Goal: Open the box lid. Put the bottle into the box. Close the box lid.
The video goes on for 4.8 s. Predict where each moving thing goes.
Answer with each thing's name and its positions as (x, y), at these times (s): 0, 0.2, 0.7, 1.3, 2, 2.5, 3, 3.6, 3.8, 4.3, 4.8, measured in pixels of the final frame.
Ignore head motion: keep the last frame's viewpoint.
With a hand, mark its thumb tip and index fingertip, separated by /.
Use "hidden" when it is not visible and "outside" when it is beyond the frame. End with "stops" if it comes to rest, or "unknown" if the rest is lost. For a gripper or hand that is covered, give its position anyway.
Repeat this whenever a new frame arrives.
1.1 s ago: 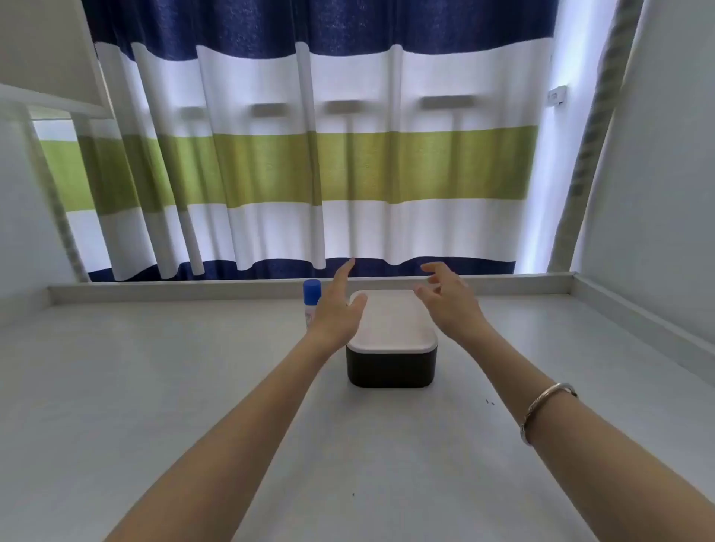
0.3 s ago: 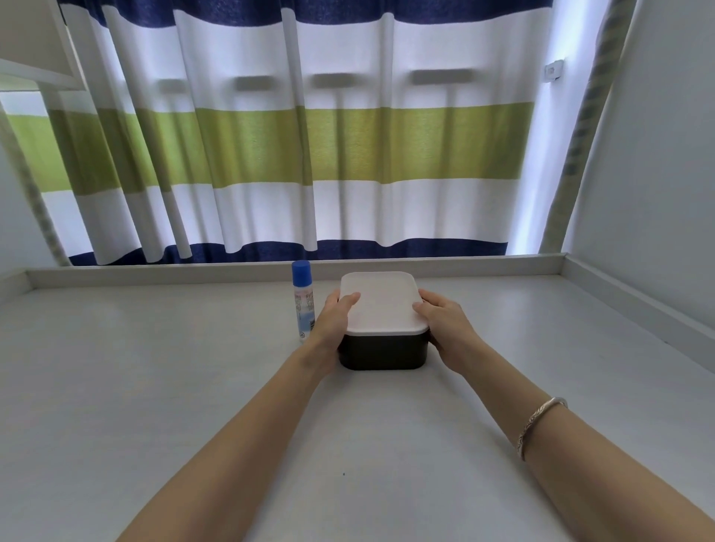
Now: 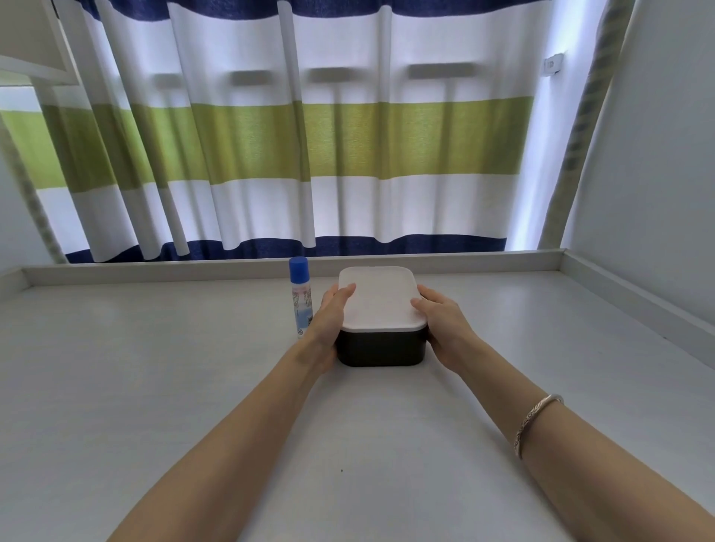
white plastic box lid: (380, 297) (380, 290) (396, 254) (430, 264) (420, 271) (416, 275) (389, 286) (377, 299) stops
small bottle with blue cap: (302, 296) (302, 296) (302, 296) (302, 297) (384, 309) (387, 318) (387, 318) hidden hidden hidden hidden
left hand: (356, 283)/(344, 282) (354, 279)/(343, 273) (353, 250)/(350, 226) (313, 295)/(294, 276) (392, 298)/(378, 290) (369, 274)/(368, 289) (353, 280)/(347, 279) (341, 299)/(336, 295) (341, 297)/(336, 294) (337, 299)/(338, 297) (343, 293)/(339, 287)
right hand: (414, 302)/(406, 286) (413, 295)/(411, 274) (440, 266)/(439, 243) (456, 294)/(455, 280) (450, 297)/(448, 282) (449, 299)/(447, 282) (421, 288)/(418, 280) (408, 306)/(406, 292) (409, 305)/(404, 292) (408, 304)/(414, 295) (405, 295)/(418, 277)

